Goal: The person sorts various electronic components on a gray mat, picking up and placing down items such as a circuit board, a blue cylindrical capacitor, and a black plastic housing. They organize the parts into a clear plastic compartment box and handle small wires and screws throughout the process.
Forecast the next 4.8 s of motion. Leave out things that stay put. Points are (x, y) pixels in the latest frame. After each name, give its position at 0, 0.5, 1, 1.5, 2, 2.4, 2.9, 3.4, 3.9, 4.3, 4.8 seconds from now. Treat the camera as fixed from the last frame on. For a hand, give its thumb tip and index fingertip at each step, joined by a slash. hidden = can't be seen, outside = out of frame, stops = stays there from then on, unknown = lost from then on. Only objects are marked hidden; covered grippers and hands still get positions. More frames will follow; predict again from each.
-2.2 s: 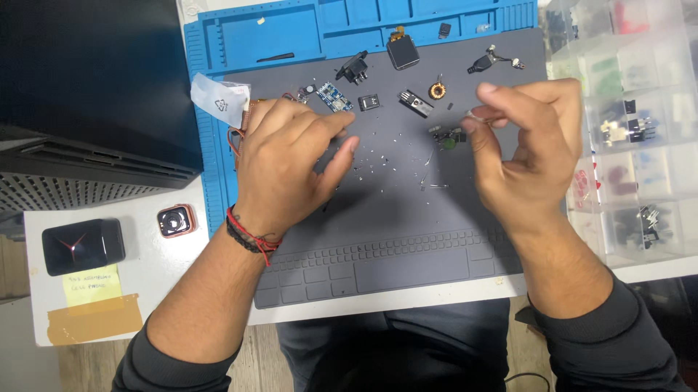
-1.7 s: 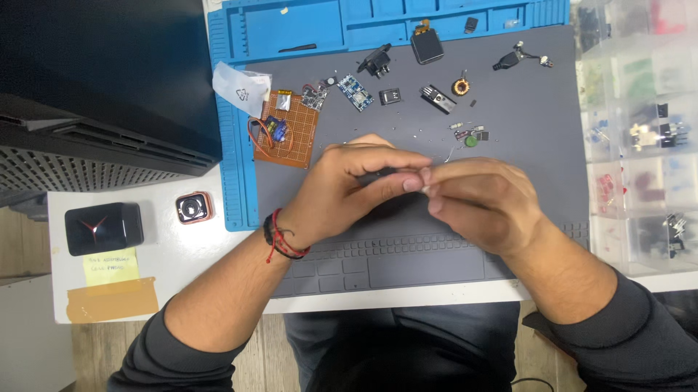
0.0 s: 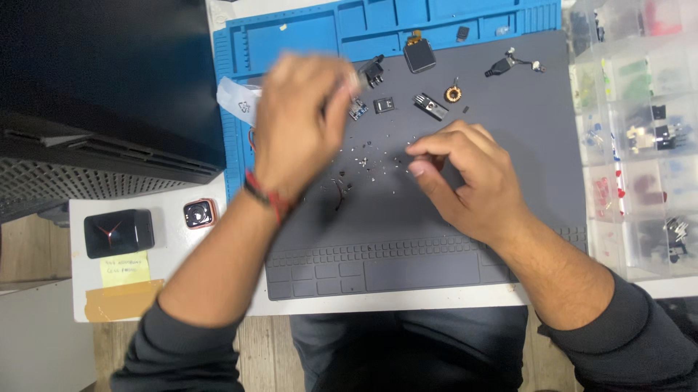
small circuit board with wired silver battery: (309, 107) (309, 107) (309, 107) (309, 107) (309, 107) (312, 109) (302, 80) (370, 134) (387, 139) (399, 146) (389, 143)
left hand: (346, 84)/(353, 87) outside unknown
right hand: (415, 162)/(413, 153) (452, 133)/(441, 126) (513, 105)/(518, 85) (517, 105)/(534, 72) (519, 111)/(533, 80) (504, 107)/(518, 84) (477, 116)/(485, 94) (403, 169)/(414, 129) (405, 165)/(412, 155) (408, 161)/(423, 146) (407, 157)/(414, 148)

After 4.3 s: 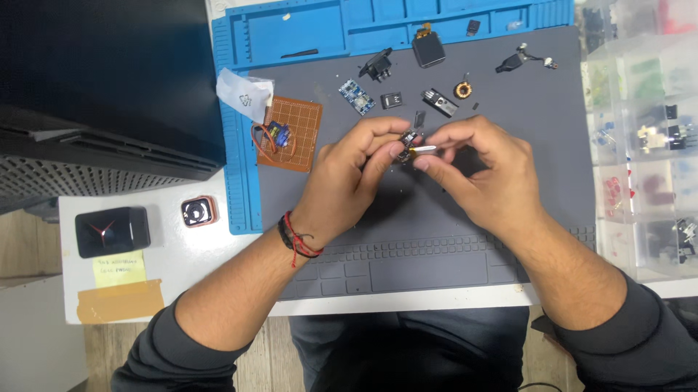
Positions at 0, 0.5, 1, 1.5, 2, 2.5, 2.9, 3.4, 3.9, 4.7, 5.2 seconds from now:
small circuit board with wired silver battery: (412, 145) (404, 141) (410, 147) (353, 104) (304, 82) stops
blue charging circuit board: (357, 97) (357, 97) (357, 97) (357, 97) (357, 97) (357, 97) (355, 96) (396, 115) (414, 143) (422, 143) (412, 151)
left hand: (395, 150)/(401, 128) (386, 146)/(391, 132) (409, 166)/(412, 138) (354, 116)/(351, 94) (306, 91)/(305, 68) (323, 94)/(328, 79) (339, 105)/(362, 94) (382, 117)/(392, 107) (407, 159)/(405, 134) (411, 167)/(406, 128) (413, 162)/(414, 145)
right hand: (416, 159)/(432, 143) (416, 156)/(424, 146) (419, 153)/(431, 147) (445, 132)/(444, 128) (474, 117)/(481, 89) (466, 123)/(468, 96) (465, 125)/(463, 100) (442, 138)/(445, 112) (430, 147)/(436, 139) (432, 156)/(450, 129) (436, 148)/(439, 141)

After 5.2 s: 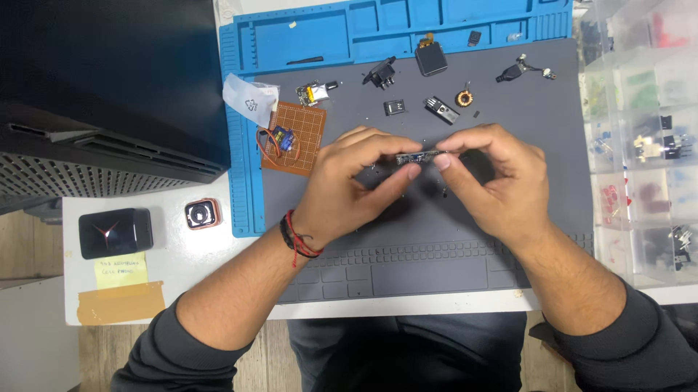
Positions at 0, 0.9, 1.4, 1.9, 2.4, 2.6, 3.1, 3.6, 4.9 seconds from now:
blue charging circuit board: (417, 157) (332, 106) stops
blue micro servo with orange cable: (282, 139) (282, 139) (282, 139) (282, 139) (282, 139) (282, 139) (284, 141) (331, 103) (383, 150)
left hand: (418, 168)/(419, 152) (334, 109)/(326, 92) (331, 101)/(323, 94) (279, 178)/(295, 99) (297, 180)/(285, 95) (290, 174)/(286, 103) (279, 146)/(273, 126) (340, 116)/(329, 85) (387, 157)/(374, 148)
right hand: (440, 155)/(443, 148) (451, 144)/(464, 116) (454, 140)/(465, 113) (459, 139)/(468, 112) (461, 138)/(473, 111) (462, 137)/(473, 111) (461, 138)/(471, 112) (448, 148)/(454, 120) (455, 160)/(482, 142)

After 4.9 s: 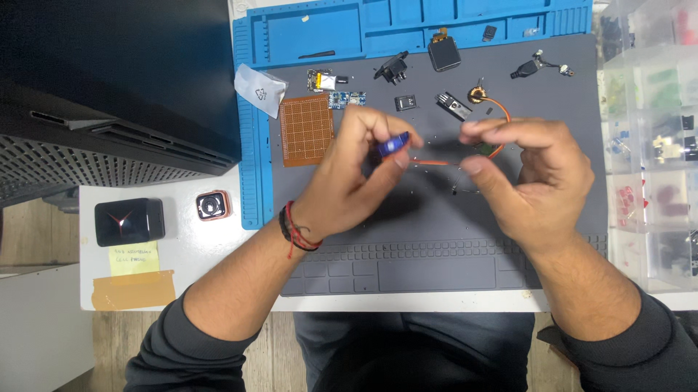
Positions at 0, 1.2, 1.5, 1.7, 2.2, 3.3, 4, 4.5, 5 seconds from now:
blue micro servo with orange cable: (394, 145) (418, 149) (426, 159) (423, 155) (423, 162) (410, 178) (438, 164) (437, 169) (430, 156)
left hand: (397, 152)/(385, 143) (415, 160)/(420, 134) (421, 166)/(434, 137) (423, 170)/(413, 130) (416, 161)/(427, 141) (412, 184)/(418, 165) (428, 180)/(434, 152) (423, 177)/(433, 163) (423, 170)/(429, 144)
right hand: (467, 157)/(494, 139) (452, 153)/(454, 151) (440, 163)/(453, 152) (436, 167)/(454, 153) (429, 173)/(443, 157) (414, 199)/(426, 186) (443, 159)/(452, 144) (437, 173)/(451, 153) (447, 160)/(462, 137)

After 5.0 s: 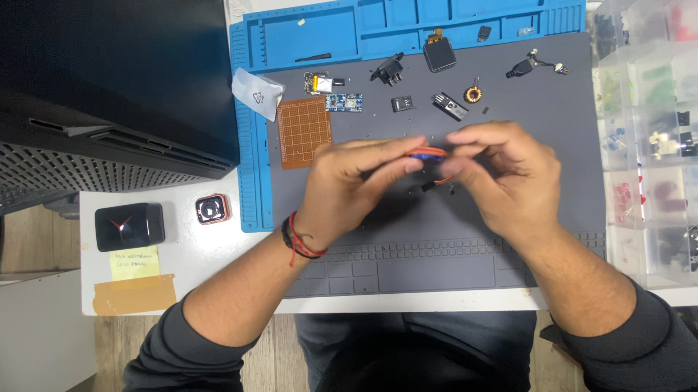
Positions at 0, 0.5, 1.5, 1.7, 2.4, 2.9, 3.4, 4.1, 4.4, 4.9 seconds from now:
blue micro servo with orange cable: (425, 156) (417, 147) (420, 163) (420, 163) (425, 160) (394, 124) (420, 149) (426, 159) (423, 159) (415, 164)
left hand: (418, 170)/(424, 144) (406, 153)/(417, 131) (408, 168)/(426, 146) (409, 168)/(425, 148) (417, 171)/(425, 146) (386, 135)/(389, 111) (411, 161)/(415, 138) (418, 169)/(424, 152) (414, 166)/(417, 145) (416, 174)/(425, 150)
right hand: (443, 160)/(456, 136) (444, 157)/(442, 150) (457, 149)/(453, 150) (448, 152)/(445, 156) (427, 171)/(451, 159) (475, 147)/(498, 154) (429, 165)/(446, 145) (447, 155)/(448, 153) (443, 160)/(447, 156) (437, 161)/(441, 159)

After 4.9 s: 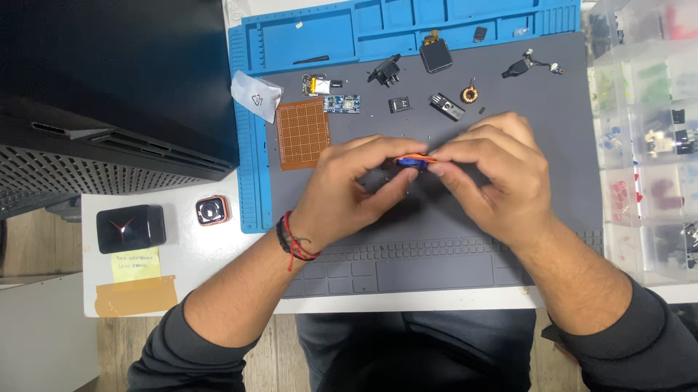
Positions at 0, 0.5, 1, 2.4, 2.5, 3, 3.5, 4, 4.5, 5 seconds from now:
blue micro servo with orange cable: (412, 162) (415, 173) (418, 160) (413, 155) (410, 155) (409, 153) (419, 167) (421, 156) (418, 151) (406, 144)
left hand: (413, 173)/(422, 149) (418, 185)/(429, 162) (415, 178)/(418, 149) (414, 175)/(422, 132) (412, 172)/(423, 133) (408, 167)/(424, 126) (411, 173)/(434, 141) (409, 166)/(425, 132) (408, 163)/(422, 130) (406, 152)/(409, 118)
right hand: (434, 160)/(438, 157) (450, 147)/(441, 140) (436, 164)/(446, 157) (429, 172)/(431, 168) (426, 173)/(431, 170) (435, 160)/(437, 159) (435, 171)/(434, 166) (417, 177)/(440, 147) (420, 171)/(444, 159) (421, 169)/(434, 174)

